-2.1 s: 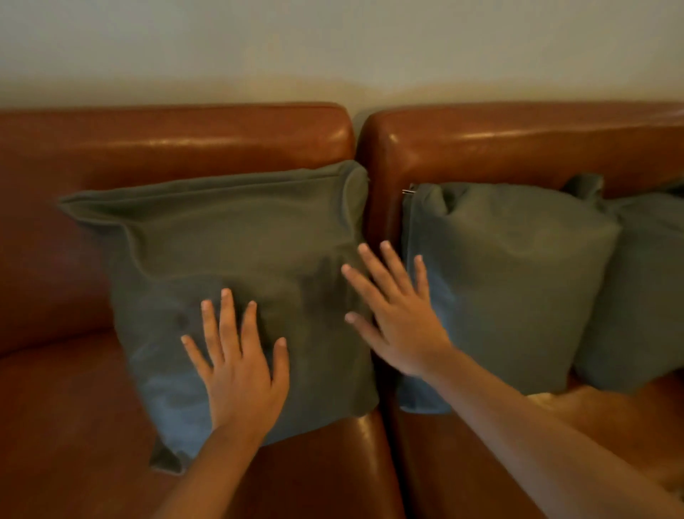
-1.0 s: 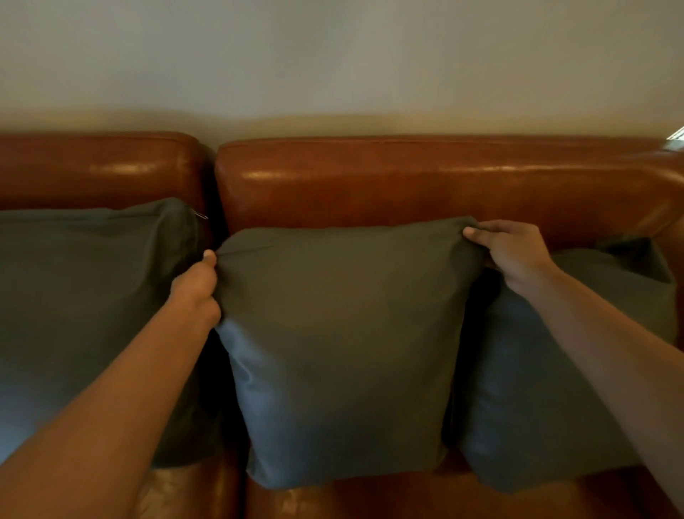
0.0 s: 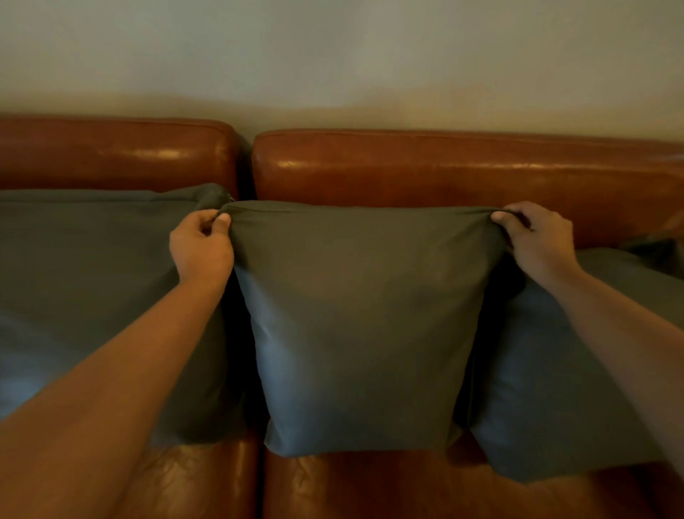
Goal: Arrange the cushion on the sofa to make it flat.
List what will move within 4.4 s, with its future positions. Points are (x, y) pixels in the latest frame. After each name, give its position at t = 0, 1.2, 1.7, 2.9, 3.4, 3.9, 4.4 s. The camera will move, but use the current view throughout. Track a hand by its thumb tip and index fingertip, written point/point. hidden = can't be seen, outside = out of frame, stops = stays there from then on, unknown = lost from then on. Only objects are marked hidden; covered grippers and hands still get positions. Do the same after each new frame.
dark grey square cushion: (361, 323) (341, 302) (353, 300) (358, 297) (346, 297) (369, 319) (357, 321)
left hand: (218, 214)/(213, 211) (441, 393)/(465, 355) (431, 392)/(448, 347) (421, 382)/(444, 342) (418, 380)/(440, 342) (380, 330)/(396, 313) (247, 440)/(253, 417)
right hand: (498, 211)/(499, 212) (451, 450)/(453, 441) (450, 435)/(439, 421) (451, 436)/(449, 429) (453, 448)/(466, 435) (328, 411)/(348, 366) (308, 338)/(323, 278)

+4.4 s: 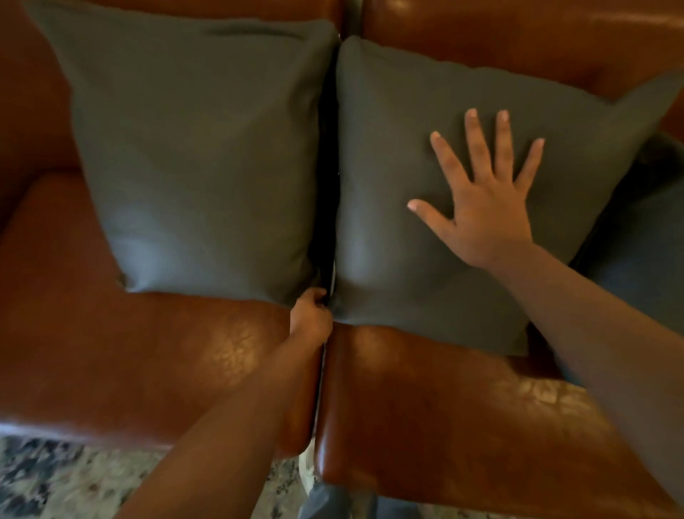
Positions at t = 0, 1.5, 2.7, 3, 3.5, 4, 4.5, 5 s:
dark grey square cushion: (465, 193) (438, 210) (434, 211) (431, 214) (424, 208) (404, 191) stops
dark grey square cushion: (641, 251) (641, 251) (641, 251) (641, 251) (641, 251) (641, 251) (663, 282) (642, 289)
left hand: (320, 310)/(324, 294) (487, 199)/(485, 137) (469, 213)/(475, 153) (467, 215)/(470, 157) (474, 224)/(470, 164) (598, 176)/(598, 134) outside outside
right hand: (414, 197)/(441, 131) (488, 189)/(529, 127) (483, 188)/(511, 133) (482, 206)/(515, 150) (549, 243)/(564, 194) outside outside outside

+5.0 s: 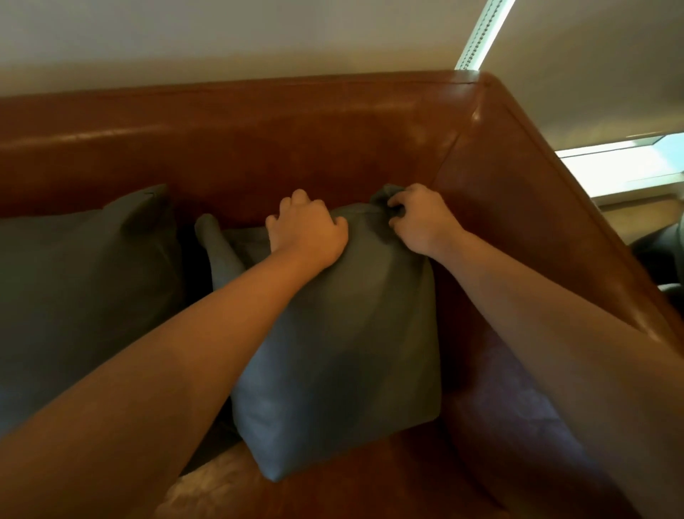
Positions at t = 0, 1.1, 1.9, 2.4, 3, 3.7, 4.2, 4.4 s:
dark grey square cushion: (337, 332) (335, 336) (330, 331) (323, 321) (324, 326) (335, 329) (334, 329) (327, 319)
left hand: (340, 212)/(322, 207) (366, 212)/(361, 217) (393, 195)/(371, 192) (381, 198)/(370, 200) (393, 195)/(377, 191) (260, 245)/(259, 245) (290, 239)/(271, 245) (267, 204)/(260, 222)
right hand: (396, 218)/(390, 201) (401, 189)/(402, 186) (422, 242)/(412, 233) (438, 254)/(432, 252) (444, 256)/(436, 252) (348, 212)/(339, 203) (361, 220)/(352, 210) (372, 175)/(367, 185)

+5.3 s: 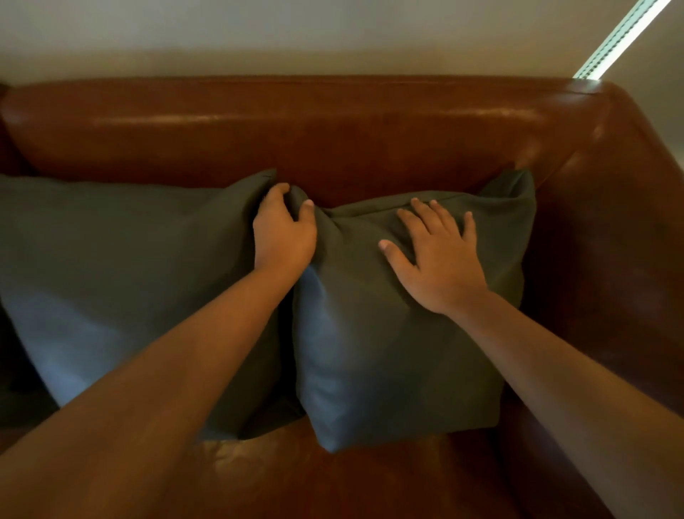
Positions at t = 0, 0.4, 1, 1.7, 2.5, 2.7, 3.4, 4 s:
dark grey square cushion: (404, 319) (404, 322) (407, 308) (413, 309) (400, 293) (402, 292) (397, 277) (386, 267)
left hand: (303, 198)/(284, 181) (297, 201)/(286, 182) (298, 191)/(291, 195) (372, 341)/(312, 285) (366, 306)/(318, 271) (372, 326)/(345, 285) (419, 414)/(441, 373) (467, 389)/(489, 335)
right hand: (387, 230)/(398, 206) (375, 199)/(370, 205) (396, 182)/(390, 185) (357, 205)/(368, 192) (365, 293)/(375, 242) (362, 293)/(372, 244) (489, 444)/(484, 432) (479, 421)/(476, 417)

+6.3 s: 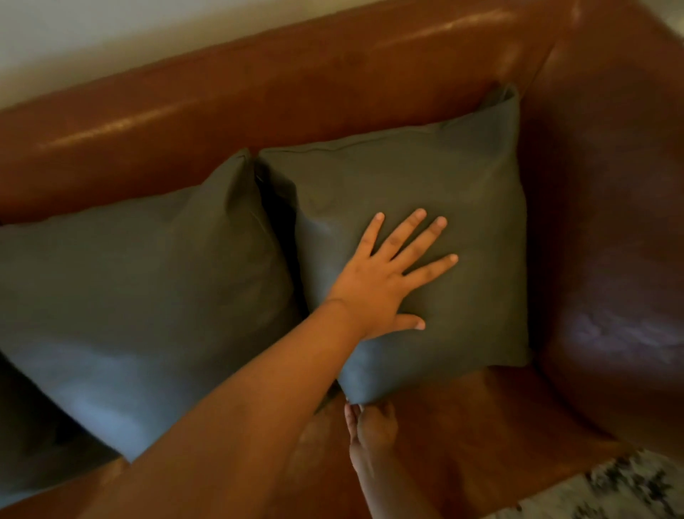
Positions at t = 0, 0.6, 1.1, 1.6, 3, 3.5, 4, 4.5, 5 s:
dark grey square cushion: hidden hidden hidden (407, 256) (422, 253) (429, 222) (430, 232) (429, 226) (426, 215)

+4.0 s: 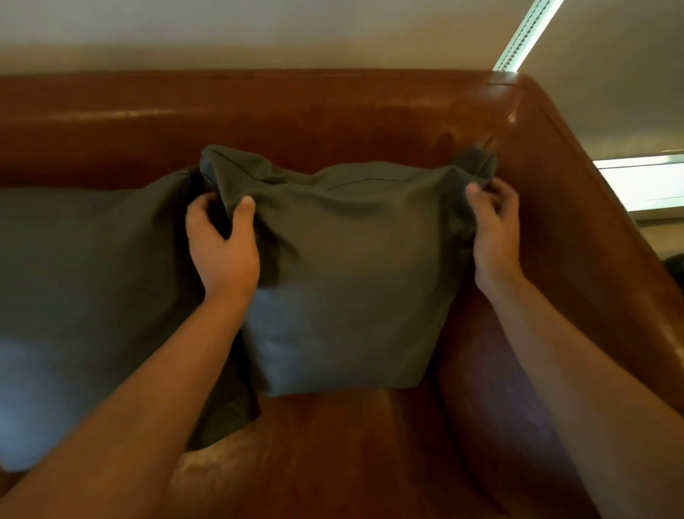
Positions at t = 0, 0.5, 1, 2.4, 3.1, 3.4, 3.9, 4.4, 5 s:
dark grey square cushion: (351, 276) (352, 271) (351, 261) (350, 238) (353, 239) (345, 246) (346, 251) (347, 270) (350, 272)
left hand: (244, 195)/(227, 194) (218, 173)/(202, 176) (207, 135)/(192, 163) (374, 256)/(370, 204) (375, 280)/(369, 227) (370, 275)/(364, 227) (317, 321)/(247, 289) (292, 344)/(253, 351) (232, 170)/(191, 161)
right hand: (470, 185)/(478, 183) (505, 145)/(496, 166) (510, 142)/(500, 163) (373, 235)/(392, 190) (378, 252)/(397, 209) (371, 247)/(389, 207) (392, 260)/(423, 218) (419, 349)/(436, 334) (461, 151)/(480, 133)

